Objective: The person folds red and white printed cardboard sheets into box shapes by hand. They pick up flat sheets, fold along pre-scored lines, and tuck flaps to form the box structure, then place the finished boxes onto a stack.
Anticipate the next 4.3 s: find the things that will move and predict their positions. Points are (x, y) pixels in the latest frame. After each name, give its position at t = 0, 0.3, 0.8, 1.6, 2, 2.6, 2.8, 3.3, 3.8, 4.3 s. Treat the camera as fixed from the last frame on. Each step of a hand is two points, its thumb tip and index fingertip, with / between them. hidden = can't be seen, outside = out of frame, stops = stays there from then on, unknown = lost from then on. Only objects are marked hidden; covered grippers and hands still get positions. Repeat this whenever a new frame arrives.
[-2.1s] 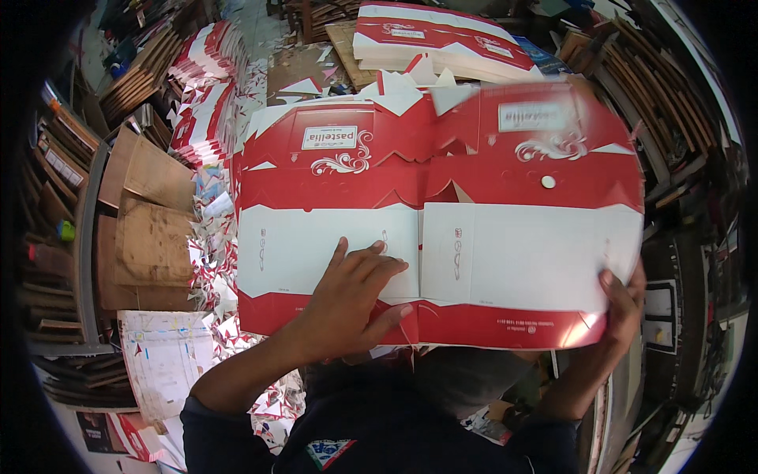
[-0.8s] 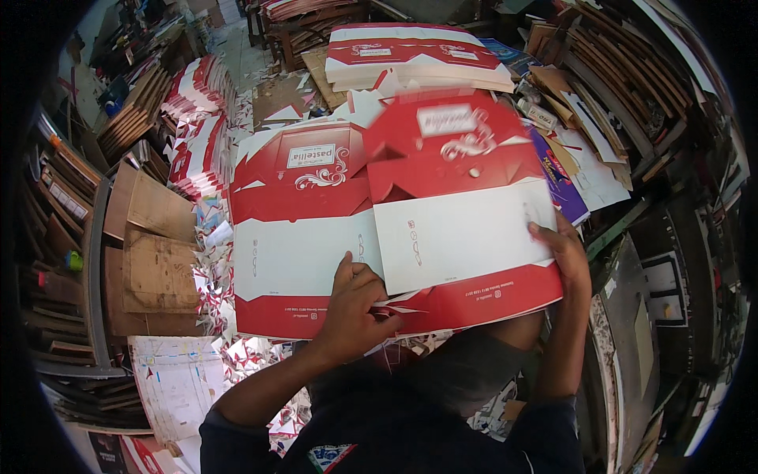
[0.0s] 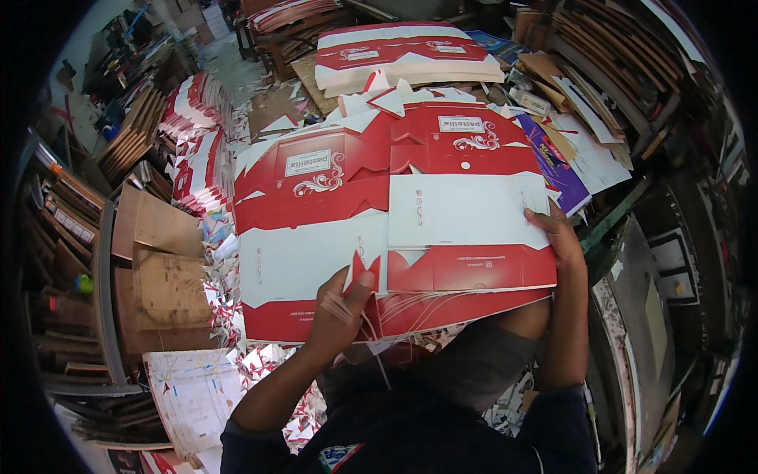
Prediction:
bunch of red and white box blanks: (467, 184) (463, 187) (460, 183) (460, 183) (460, 183) (470, 175) (478, 168) (526, 72) (579, 125) (461, 93)
triangular cardboard offcuts: (361, 275) (368, 318) (338, 316) (333, 319) (176, 294) hidden hidden hidden hidden hidden
left hand: (377, 280)/(376, 270) (384, 326)/(368, 307) (361, 319)/(343, 275) (355, 325)/(339, 275) (172, 288)/(161, 291) (414, 142)/(386, 130) (426, 124)/(407, 123) (443, 12)/outside (513, 102)/(481, 56) (359, 97)/(331, 68)
right hand: (527, 213)/(524, 191) (530, 213)/(543, 185) (376, 328)/(386, 299) (428, 254)/(427, 257) (453, 225)/(467, 189) (524, 156)/(537, 163) (537, 154)/(546, 161) (663, 118)/(654, 103) (690, 165)/(686, 132) (600, 90)/(591, 71)

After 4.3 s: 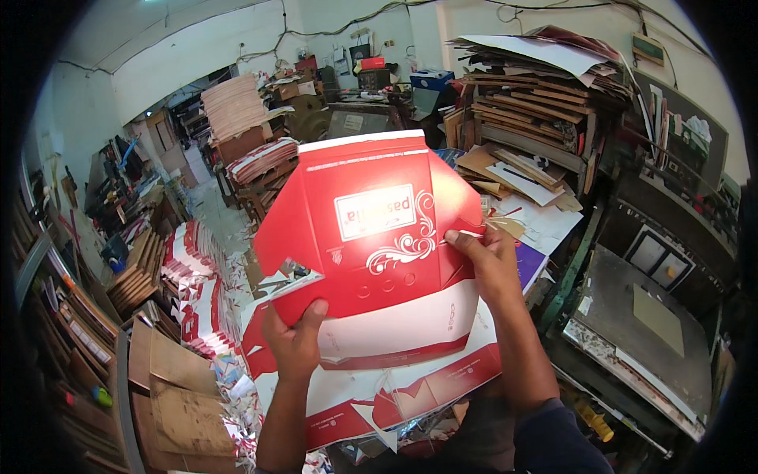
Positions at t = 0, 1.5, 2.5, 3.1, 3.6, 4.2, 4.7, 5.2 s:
bunch of red and white box blanks: (381, 263) (418, 247) (305, 312) (265, 352) (266, 355) (264, 361) (274, 350) (276, 347)
bundle of thin cardboard trim strips: hidden (498, 205) (250, 242) hidden hidden (189, 306) (188, 297) (200, 294)
left hand: (319, 299)/(303, 283) (493, 163)/(466, 175) (184, 242)/(199, 277) (219, 344)/(196, 311) (218, 339)/(206, 324) (220, 335)/(208, 328) (225, 336)/(212, 323) (222, 338)/(204, 318)
right hand: (452, 232)/(452, 214) (511, 209)/(508, 218) (321, 299)/(329, 286) (252, 350)/(257, 338) (249, 348)/(252, 336) (249, 350)/(247, 338) (206, 327)/(240, 325) (201, 321)/(243, 311)

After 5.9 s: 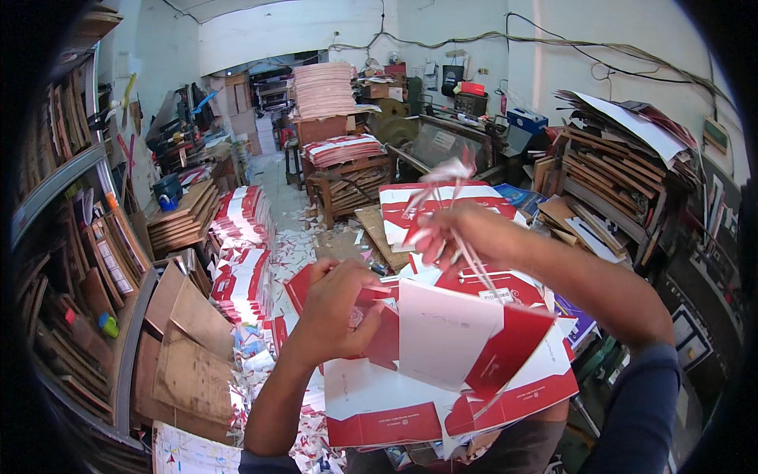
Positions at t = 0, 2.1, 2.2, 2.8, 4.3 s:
bunch of red and white box blanks: (415, 328) (448, 330) (448, 332) (454, 331) (493, 317)
left hand: (380, 309)/(375, 286) (498, 309)/(495, 282) (497, 307)/(494, 280) (513, 307)/(504, 277) (537, 325)/(530, 297)
right hand: (422, 216)/(420, 247) (528, 328)/(518, 318) (527, 327)/(518, 316) (529, 300)/(527, 300) (533, 279)/(521, 296)

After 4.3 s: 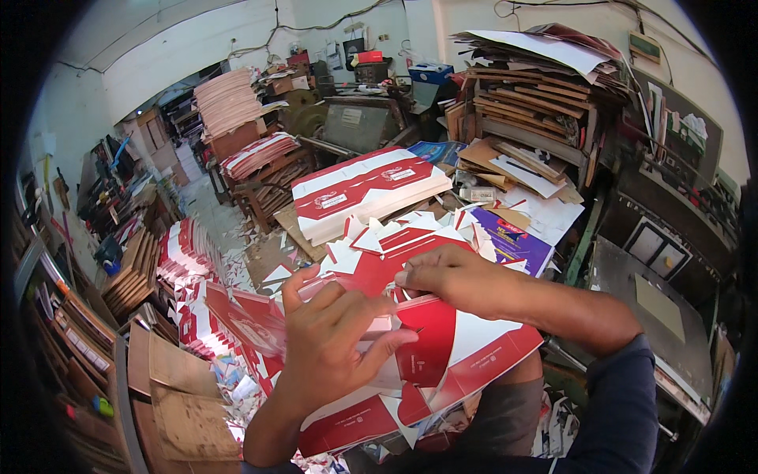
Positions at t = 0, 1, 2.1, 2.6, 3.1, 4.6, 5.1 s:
bunch of red and white box blanks: (343, 344) (358, 340) (368, 342) (331, 348) (308, 366) (259, 427) (242, 455)
bunch of red cardboard edge scraps: hidden hidden hidden hidden hidden (374, 395) (410, 362)
left hand: (412, 338)/(389, 309) (417, 313)/(389, 297) (399, 343)/(391, 301) (391, 345)/(380, 316) (391, 361)/(381, 339) (286, 372)/(258, 334) (266, 392)/(234, 371)
right hand: (401, 278)/(398, 298) (505, 241)/(495, 263) (304, 172)/(307, 207) (384, 314)/(378, 330) (380, 325)/(374, 338) (352, 416)/(356, 385) (390, 365)/(385, 368)

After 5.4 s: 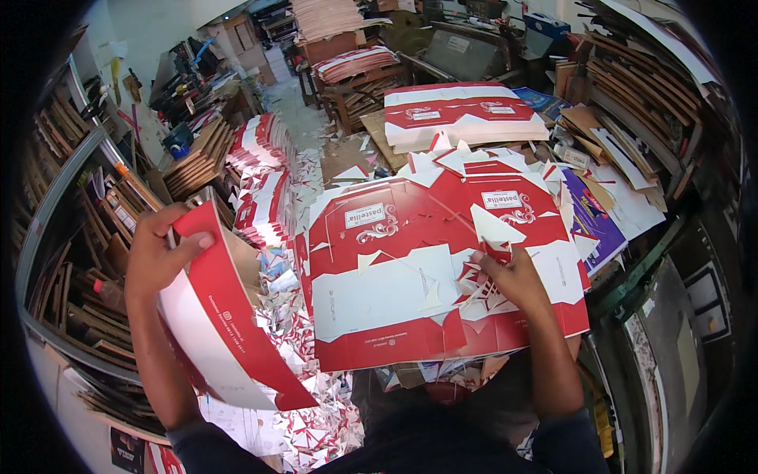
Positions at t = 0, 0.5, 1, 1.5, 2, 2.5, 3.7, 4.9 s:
bunch of red and white box blanks: (213, 320) (191, 323) (290, 262) (490, 127) (492, 119) (466, 126) (404, 170) (402, 185)
bunch of red cardboard edge scraps: (491, 261) (461, 137) hidden hidden hidden hidden hidden hidden
handful of white and red cardboard scraps: hidden hidden hidden (568, 152) (553, 150) (641, 135) hidden hidden
left hand: (210, 239)/(198, 230) (169, 249)/(154, 217) (245, 188)/(214, 149) (534, 122)/(510, 97) (526, 125)/(503, 101) (530, 120)/(498, 100) (279, 146)/(255, 138) (185, 185)/(170, 185)
right hand: (479, 255)/(481, 259) (419, 144)/(419, 131) (463, 241)/(432, 210) (570, 199)/(569, 152) (553, 175)/(548, 160) (643, 133)/(644, 132) (485, 197)/(484, 186) (483, 215)/(486, 202)

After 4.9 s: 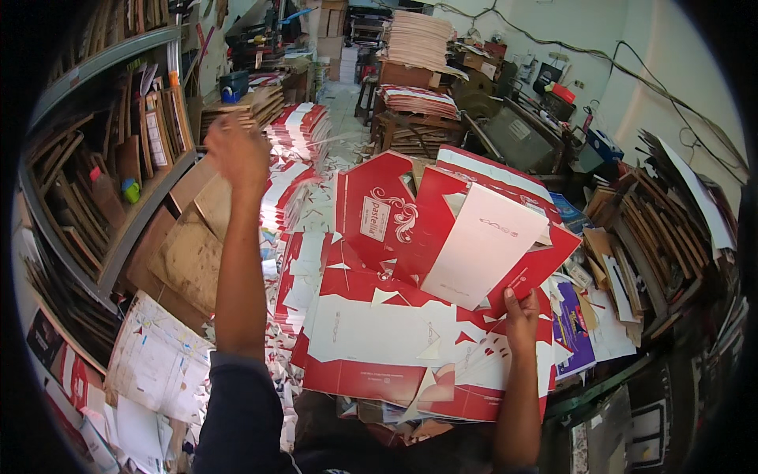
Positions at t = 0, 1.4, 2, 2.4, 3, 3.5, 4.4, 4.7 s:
bunch of red and white box blanks: (450, 235) (521, 168) (630, 244) (649, 261) (619, 299) (629, 311) (601, 323) (591, 314)
left hand: (255, 126)/(240, 117) (427, 173)/(418, 146) (533, 283)/(516, 272) (599, 240)/(594, 206) (587, 278)/(586, 270) (620, 262)/(616, 246) (566, 251)/(563, 243) (566, 251)/(562, 243)
right hand: (508, 290)/(512, 279) (572, 262)/(574, 254) (638, 282)/(636, 271) (684, 305)/(687, 298) (646, 344)/(650, 340) (640, 363)/(639, 361) (625, 358)/(625, 357) (614, 354)/(613, 355)

